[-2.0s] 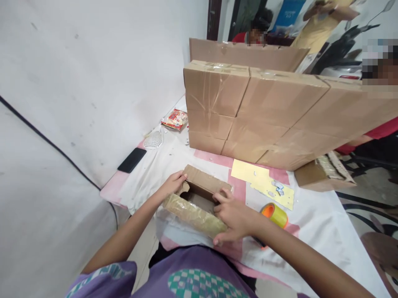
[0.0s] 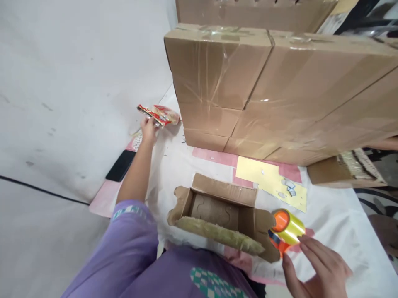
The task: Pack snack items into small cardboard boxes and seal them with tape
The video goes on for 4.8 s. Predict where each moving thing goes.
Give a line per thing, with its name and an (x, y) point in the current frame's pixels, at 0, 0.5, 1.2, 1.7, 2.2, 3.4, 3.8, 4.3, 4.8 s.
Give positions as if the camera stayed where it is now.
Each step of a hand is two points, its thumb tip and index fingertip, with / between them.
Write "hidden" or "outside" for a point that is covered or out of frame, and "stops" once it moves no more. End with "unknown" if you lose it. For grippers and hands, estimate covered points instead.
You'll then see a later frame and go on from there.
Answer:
small taped cardboard box: (219, 217) (219, 217) (218, 212) (219, 210) (222, 217) (213, 211) (219, 230) (217, 228) (225, 210)
red and clear snack bag: (159, 115) (176, 137) (242, 222) (213, 218) (222, 225) (257, 267) (257, 267) hidden hidden
right hand: (286, 245)/(297, 243) (252, 227)/(255, 164) (268, 233)/(267, 215) (227, 224)/(221, 210) (235, 214)/(232, 208) (263, 232)/(255, 213) (271, 237)/(270, 225) (254, 252)/(247, 242) (316, 251)/(327, 247)

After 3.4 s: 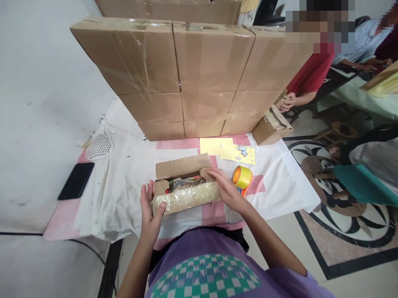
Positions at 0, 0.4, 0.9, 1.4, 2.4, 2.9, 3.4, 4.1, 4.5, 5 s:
small taped cardboard box: (185, 187) (189, 197) (188, 197) (193, 181) (196, 175) stops
orange and blue tape dispenser: (241, 180) (241, 180) (241, 180) (241, 180) (254, 199) (265, 180) (308, 243) (253, 185) stops
strip of clear tape: hidden hidden hidden hidden hidden (243, 213) (229, 206) (207, 196) (193, 176) (197, 172)
left hand: (164, 201)/(144, 185) (166, 202)/(157, 181) (188, 203)/(191, 188) (194, 194)/(200, 182) (246, 214)/(245, 208) (242, 218)/(239, 228) (218, 214)/(218, 222) (205, 202)/(208, 197) (193, 182)/(181, 167) (195, 183)/(194, 177)
right hand: (216, 180)/(208, 169) (218, 178)/(213, 169) (213, 197)/(205, 191) (256, 181)/(263, 176) (265, 205)/(246, 200) (284, 181)/(270, 189) (311, 213)/(296, 219) (220, 192)/(219, 188) (199, 169)/(199, 172) (218, 151)/(222, 148)

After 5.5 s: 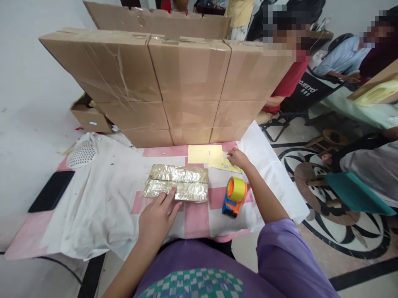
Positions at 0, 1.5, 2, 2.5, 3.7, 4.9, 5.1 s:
small taped cardboard box: (177, 184) (197, 187) (197, 187) (197, 187) (197, 187) (189, 183) (193, 183)
small white label sticker: hidden (245, 161) (256, 178) (250, 183) (217, 193) (206, 189) hidden
left hand: (177, 201)/(174, 187) (244, 162)/(241, 172) (232, 152)/(228, 155) (250, 179)/(246, 184) (212, 193)/(210, 194) (177, 171)/(171, 165) (177, 172)/(171, 165)
right hand: (229, 157)/(228, 157) (251, 164)/(247, 164) (259, 180)/(256, 181) (254, 186)/(255, 187) (221, 193)/(218, 194) (209, 199)/(205, 189) (208, 195)/(203, 185)

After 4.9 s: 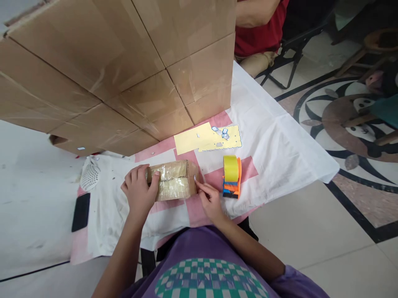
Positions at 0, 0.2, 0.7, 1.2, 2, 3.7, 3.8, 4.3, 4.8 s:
small taped cardboard box: (170, 180) (170, 180) (170, 183) (171, 187) (267, 97) hidden hidden hidden hidden
small taped cardboard box: (75, 145) (75, 145) (75, 145) (75, 145) (75, 145) (60, 179) (79, 190) (129, 210) (150, 203)
right hand: (201, 189)/(194, 179) (199, 185)/(191, 175) (196, 205)/(189, 177) (192, 213)/(191, 172) (263, 116)/(315, 90) (170, 154)/(164, 138) (131, 172)/(124, 163) (132, 226)/(143, 209) (171, 207)/(180, 196)

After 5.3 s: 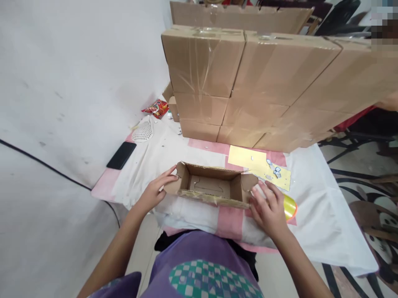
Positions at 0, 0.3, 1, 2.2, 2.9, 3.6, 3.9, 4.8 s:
small taped cardboard box: (210, 185) (212, 181) (211, 182) (207, 182) (207, 176) (205, 172) (199, 178) (203, 177)
small white and green carton: hidden hidden hidden hidden (165, 110) (143, 112) (181, 149) hidden
left hand: (164, 189)/(177, 180) (165, 187)/(179, 176) (177, 192)/(187, 191) (162, 157)/(173, 145) (171, 113)/(167, 109) (133, 99)/(133, 103) (168, 128)/(169, 130) (189, 195)/(189, 185)
right hand: (252, 199)/(247, 190) (249, 203)/(237, 191) (238, 197)/(230, 173) (234, 194)/(230, 172) (230, 192)/(228, 172) (229, 185)/(230, 169) (208, 174)/(211, 144) unknown

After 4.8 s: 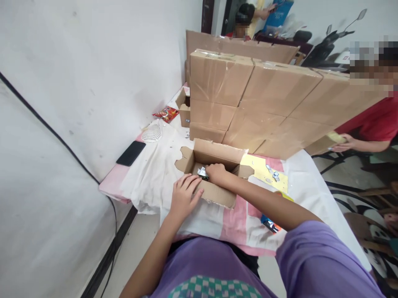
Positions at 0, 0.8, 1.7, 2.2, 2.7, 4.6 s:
orange and blue tape dispenser: (275, 219) (275, 219) (275, 219) (267, 210) hidden (280, 228)
small taped cardboard box: (213, 172) (216, 166) (218, 167) stops
left hand: (200, 189)/(200, 179) (191, 167)/(189, 155) (219, 175)/(221, 166) (222, 174)/(223, 163) (255, 205)/(253, 206) (212, 181)/(211, 184)

